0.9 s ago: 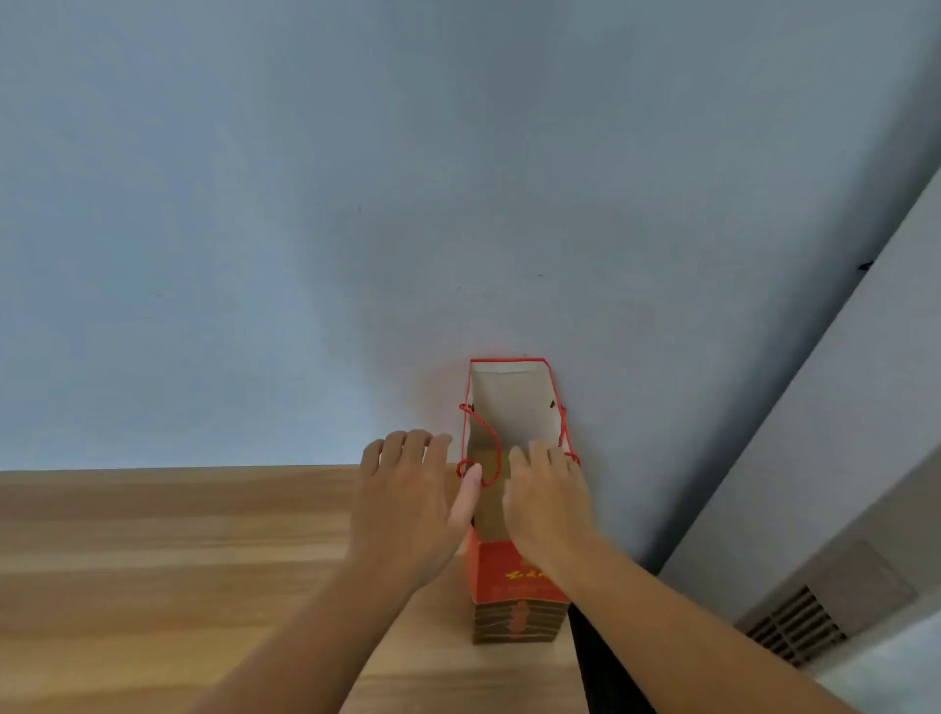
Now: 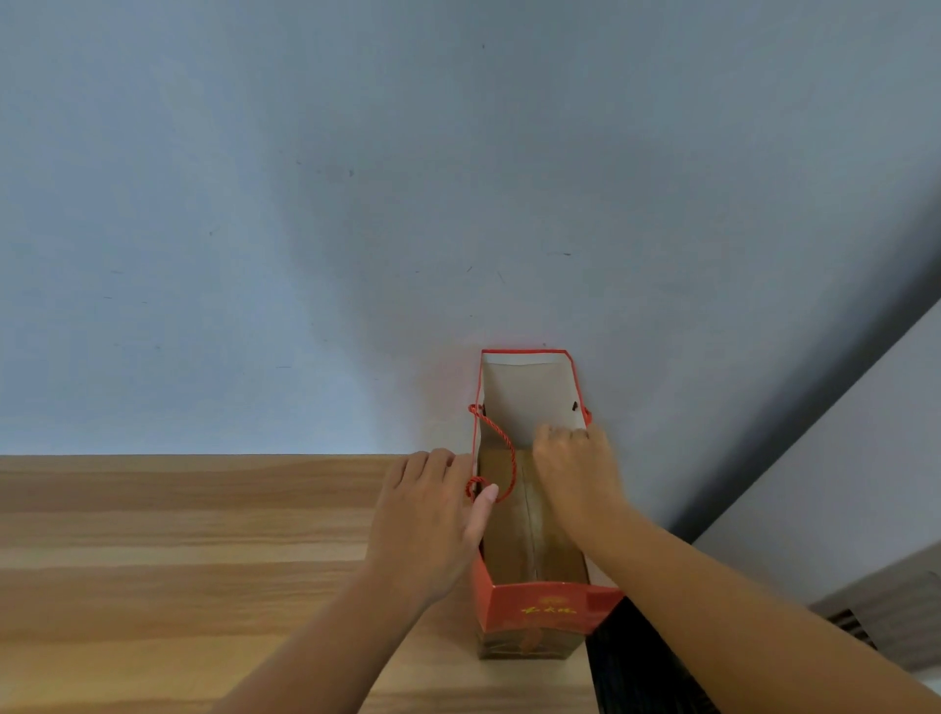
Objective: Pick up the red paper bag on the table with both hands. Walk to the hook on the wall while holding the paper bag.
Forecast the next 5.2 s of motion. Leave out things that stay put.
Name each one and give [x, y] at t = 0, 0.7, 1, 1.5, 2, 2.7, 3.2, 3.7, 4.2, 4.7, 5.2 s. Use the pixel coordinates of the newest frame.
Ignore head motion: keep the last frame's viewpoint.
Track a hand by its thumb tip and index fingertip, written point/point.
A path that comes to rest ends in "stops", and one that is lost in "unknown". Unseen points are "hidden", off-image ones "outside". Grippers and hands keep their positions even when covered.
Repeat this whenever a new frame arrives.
red paper bag with rope handles: [535, 527] [538, 522] [520, 517] [445, 547] [459, 592] [463, 627] outside outside outside outside outside
left hand: [490, 486]/[471, 474] [485, 484]/[474, 468] [531, 422]/[506, 386] [460, 407]/[458, 395] [481, 475]/[478, 459] [412, 480]/[439, 507] outside unknown
right hand: [558, 466]/[557, 454] [491, 436]/[503, 412] [502, 346]/[491, 352] [446, 335]/[435, 325] [425, 372]/[415, 417] [453, 477]/[424, 401] outside outside unknown

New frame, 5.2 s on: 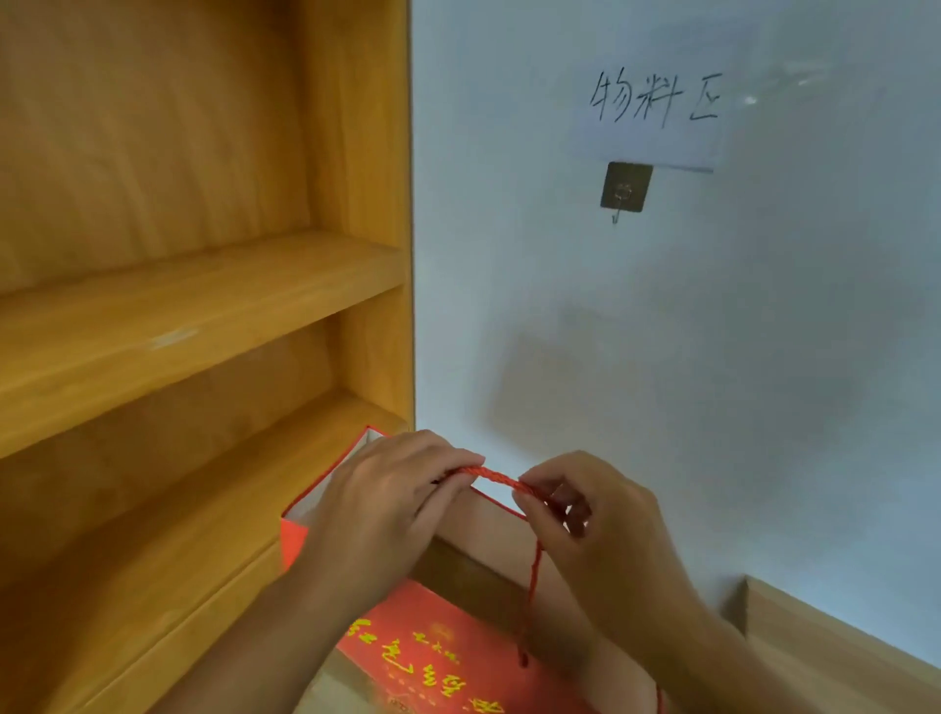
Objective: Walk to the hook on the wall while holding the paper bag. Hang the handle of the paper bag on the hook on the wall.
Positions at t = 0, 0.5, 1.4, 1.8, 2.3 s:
red paper bag with rope handles: [463, 611] [503, 467] [546, 318] [572, 304] [578, 304]
left hand: [465, 473]/[478, 463] [498, 361]/[508, 355] [566, 246]/[569, 240] [597, 214]/[597, 212] [596, 216]/[596, 215]
right hand: [523, 501]/[521, 501] [540, 380]/[549, 378] [596, 253]/[600, 254] [627, 215]/[626, 214] [626, 222]/[626, 223]

